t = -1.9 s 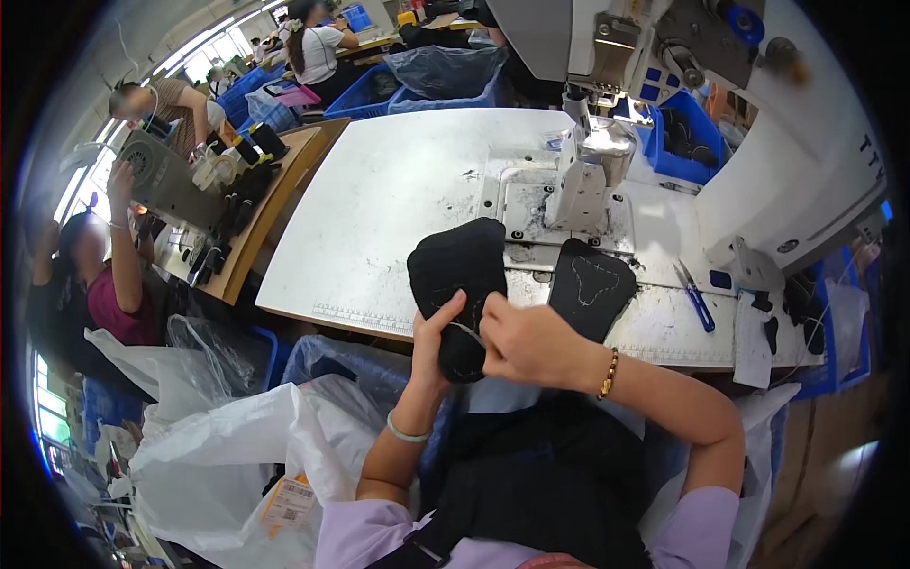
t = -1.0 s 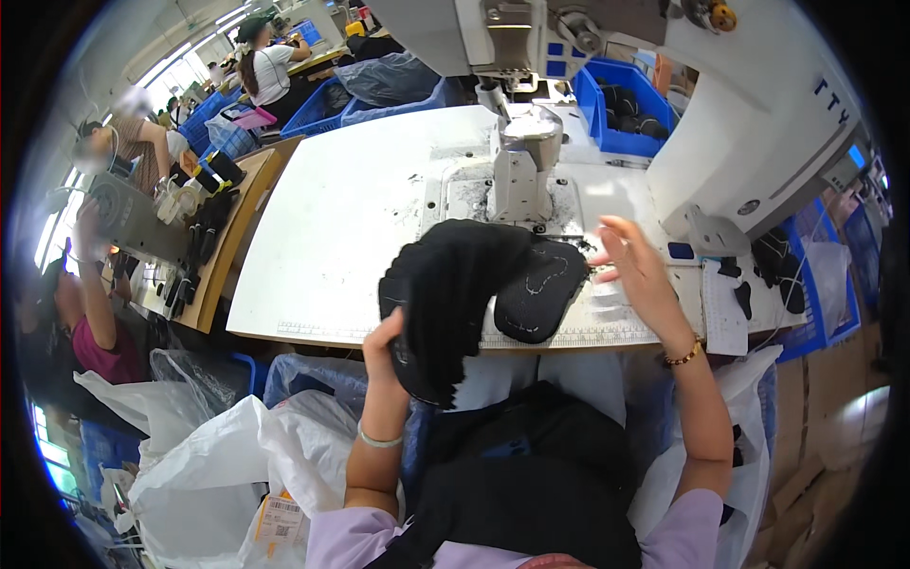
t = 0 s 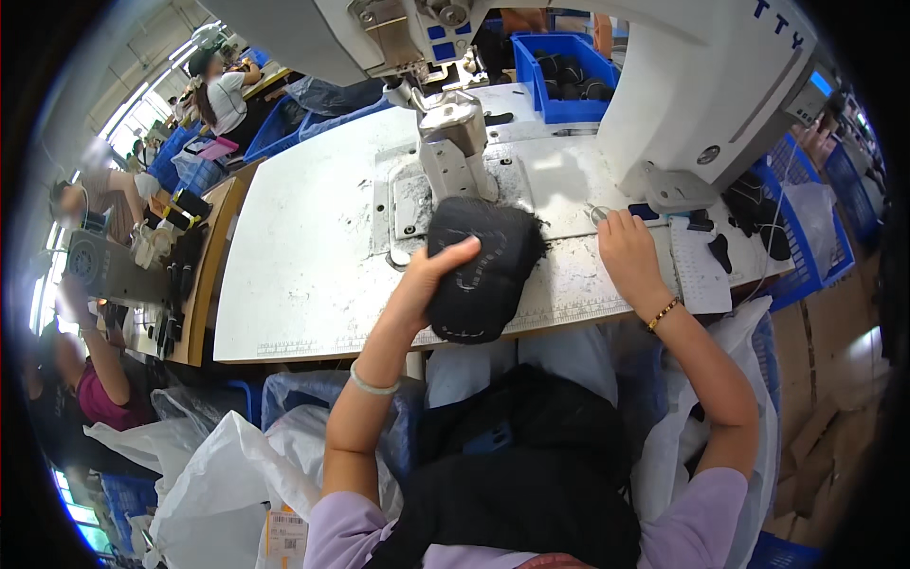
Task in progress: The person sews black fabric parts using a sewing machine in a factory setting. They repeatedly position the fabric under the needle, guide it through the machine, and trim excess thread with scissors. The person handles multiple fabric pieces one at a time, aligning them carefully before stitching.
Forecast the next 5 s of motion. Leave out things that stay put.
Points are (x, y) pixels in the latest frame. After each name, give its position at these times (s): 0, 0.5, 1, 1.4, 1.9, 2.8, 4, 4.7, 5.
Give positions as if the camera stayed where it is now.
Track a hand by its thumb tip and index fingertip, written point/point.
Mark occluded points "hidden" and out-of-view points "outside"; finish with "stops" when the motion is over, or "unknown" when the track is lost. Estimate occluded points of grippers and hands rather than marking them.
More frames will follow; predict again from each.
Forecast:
stack of small black T-shaped patches: hidden hidden hidden hidden hidden (531, 60) (572, 116) (589, 118) (561, 106)
thin pale rubber band: hidden hidden hidden hidden hidden (559, 112) (559, 214) (594, 287) (600, 257)
left hand: (469, 237)/(475, 238) (457, 236)/(465, 237) (456, 246)/(418, 218) (464, 245)/(454, 204) (432, 224)/(425, 201) (419, 226)/(434, 216) (547, 176)/(547, 174) (563, 183)/(563, 173) (547, 183)/(546, 170)
right hand: (607, 239)/(607, 234) (717, 334)/(724, 323) (620, 321)/(624, 319) (605, 382)/(607, 384) (576, 73)/(581, 71) (572, 120)/(582, 111) (597, 253)/(600, 243) (624, 283)/(628, 278) (594, 206)/(596, 187)

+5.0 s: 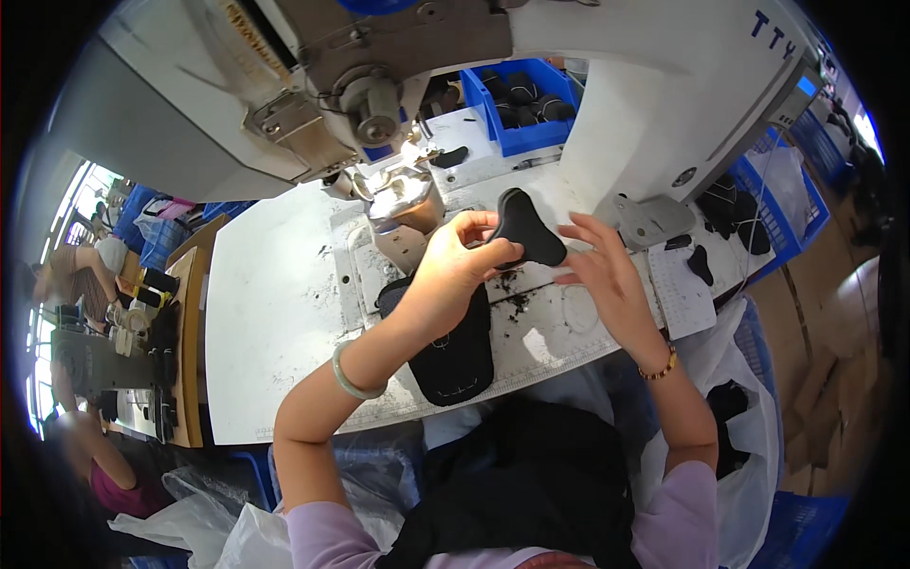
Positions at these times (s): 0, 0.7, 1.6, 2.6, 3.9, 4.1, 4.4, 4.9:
stack of small black T-shaped patches: (525, 232) (473, 206) (443, 201) (443, 201) (443, 201) (443, 201) (443, 201) hidden
black mesh shoe tongue: hidden (446, 329) (416, 314) (412, 288) (390, 246) stops
small black T-shaped patch: hidden hidden (504, 211) (410, 267) (369, 223) (374, 216) (373, 213) (379, 218)
left hand: (513, 247)/(510, 226) (420, 325)/(402, 290) (381, 289)/(378, 278) (402, 262)/(417, 253) (354, 214)/(368, 207) (361, 199)/(371, 193) (364, 203)/(373, 194) (371, 214)/(384, 205)
right hand: (566, 261)/(565, 235) (523, 212)/(521, 194) (523, 202)/(520, 189) (430, 253)/(443, 226) (422, 259)/(386, 225) (439, 253)/(395, 218) (442, 255)/(395, 220) (449, 244)/(412, 223)

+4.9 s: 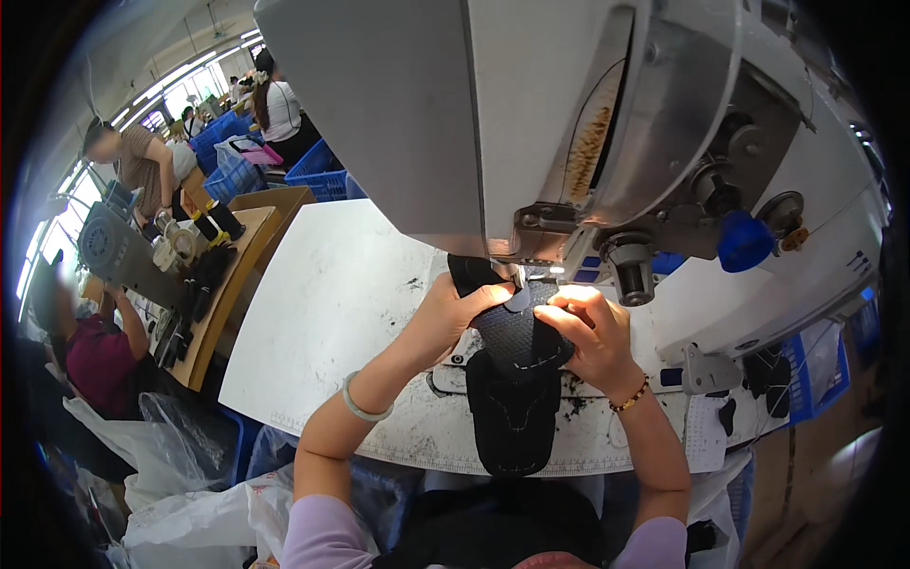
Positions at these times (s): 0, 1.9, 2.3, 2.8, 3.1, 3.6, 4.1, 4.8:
black mesh shoe tongue: (512, 323) (515, 313) (514, 312) (523, 306) (512, 308) (506, 311) stops
small black T-shaped patch: (505, 292) (495, 285) (486, 288) (477, 299) (474, 299) (488, 311) (500, 314) (499, 307)
left hand: (503, 288)/(512, 281) (494, 274)/(507, 275) (495, 281)/(505, 289) (504, 291)/(504, 283) (481, 296)/(497, 305) (491, 288)/(496, 274) (503, 301)/(502, 290) (445, 327)/(459, 319)
right hand: (550, 337)/(535, 312) (561, 339)/(540, 316) (570, 339)/(549, 317) (578, 322)/(576, 307) (586, 311)/(574, 296) (574, 317)/(573, 312) (574, 312)/(564, 295) (545, 344)/(527, 331)

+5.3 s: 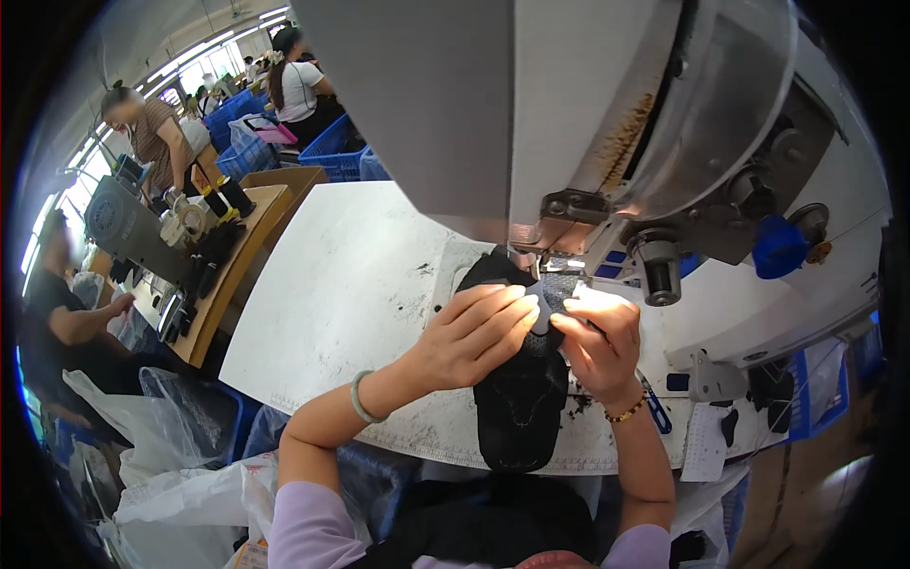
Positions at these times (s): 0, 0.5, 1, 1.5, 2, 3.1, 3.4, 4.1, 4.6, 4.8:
black mesh shoe tongue: (523, 306) (531, 304) (531, 300) (522, 291) (527, 287) (533, 288) (505, 295) (528, 318) (533, 316) (530, 307)
small black T-shaped patch: (532, 306) (541, 307) (531, 294) hidden hidden hidden (493, 290) (525, 315) (529, 310) (531, 299)
left hand: (517, 333)/(530, 317) (521, 335)/(535, 316) (500, 306)/(526, 292) (502, 285)/(513, 274) (508, 290)/(516, 277) (506, 312)/(530, 295) (485, 298)/(510, 270) (490, 333)/(525, 299) (488, 337)/(527, 296) (489, 317)/(524, 287)
right hand: (561, 328)/(557, 321) (570, 335)/(568, 329) (555, 328)/(543, 310) (548, 319)/(544, 294) (550, 316)/(548, 289) (549, 315)/(549, 297) (549, 311)/(551, 291) (535, 357)/(545, 347) (549, 349)/(549, 343) (553, 342)/(550, 330)

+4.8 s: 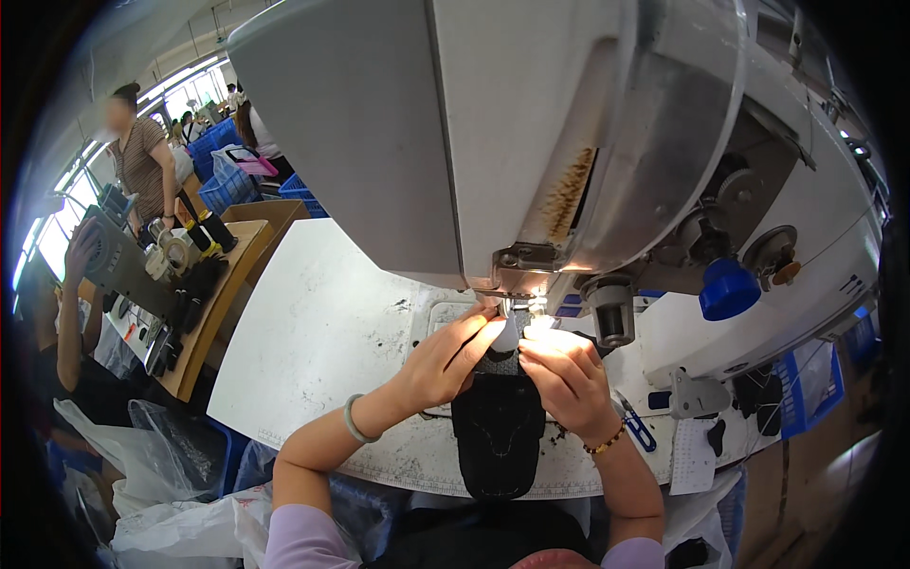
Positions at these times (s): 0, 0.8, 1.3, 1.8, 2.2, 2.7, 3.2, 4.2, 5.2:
black mesh shoe tongue: (503, 341) (496, 323) (500, 327) (469, 321) (472, 338) (481, 350) (490, 351) (511, 355) (501, 336)
small black T-shaped patch: (503, 333) hidden hidden hidden (468, 323) (476, 334) (478, 339) (481, 329) (486, 311)
left hand: (464, 352)/(495, 322) (470, 322)/(481, 312) (459, 335)/(487, 318) (460, 284)/(472, 277) (476, 307)/(490, 298) (479, 323)/(489, 307) (483, 329)/(491, 321) (506, 332)/(500, 315) (470, 302)/(485, 296)
right hand: (527, 373)/(523, 363) (522, 352)/(520, 335) (522, 349)/(520, 329) (520, 345)/(518, 325) (522, 352)/(520, 331) (515, 375)/(501, 356) (532, 374)/(520, 358) (561, 354)/(540, 339) (602, 322)/(603, 314)

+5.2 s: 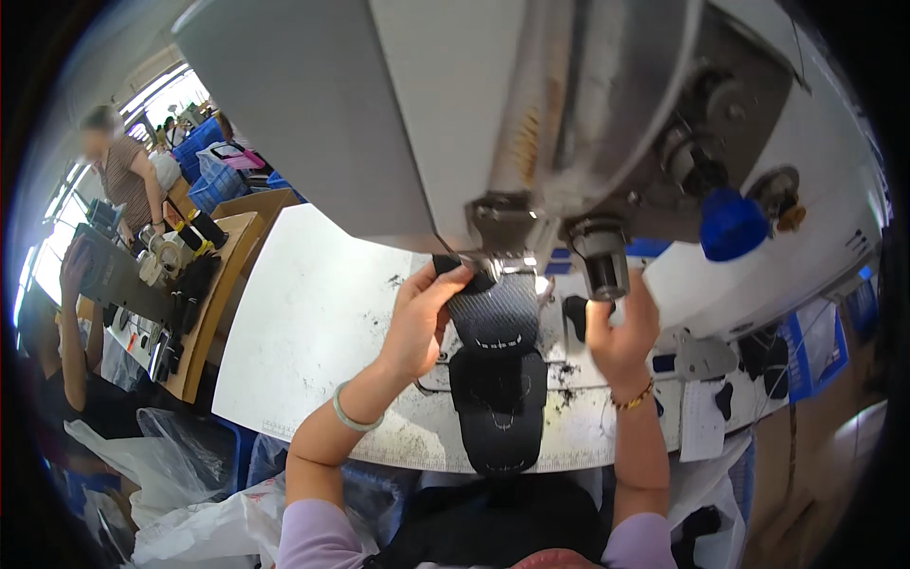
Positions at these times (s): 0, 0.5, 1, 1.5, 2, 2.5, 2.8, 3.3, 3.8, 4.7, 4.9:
black mesh shoe tongue: (492, 303) (375, 272) (348, 333) stops
small black T-shaped patch: (475, 279) (370, 262) (349, 321) stops
black mesh shoe tongue: (499, 407) (499, 407) (499, 407) (487, 375) (494, 366) (493, 363) (491, 364) (491, 364) (479, 363) (493, 319) (494, 321)
small black T-shaped patch: hidden (584, 312) (585, 309) (560, 377) (497, 339) (495, 344) (492, 343) (492, 344) (477, 337) (481, 282) (479, 284)
left hand: (460, 271)/(475, 264) (361, 260)/(367, 262) (481, 401)/(480, 365) (468, 344)/(462, 338) (497, 339)/(503, 320) (492, 339)/(501, 323) (491, 340)/(499, 327) (490, 338)/(499, 327) (466, 324)/(475, 311) (468, 264)/(478, 258) (469, 266)/(480, 261)
right hand: (598, 283)/(598, 275) (597, 314)/(601, 296) (597, 312)/(608, 298) (573, 364)/(571, 351) (514, 340)/(538, 333) (515, 335)/(535, 337) (514, 334)/(534, 336) (517, 336)/(537, 328) (525, 367)/(490, 374) (513, 329)/(509, 291) (511, 334)/(502, 293)

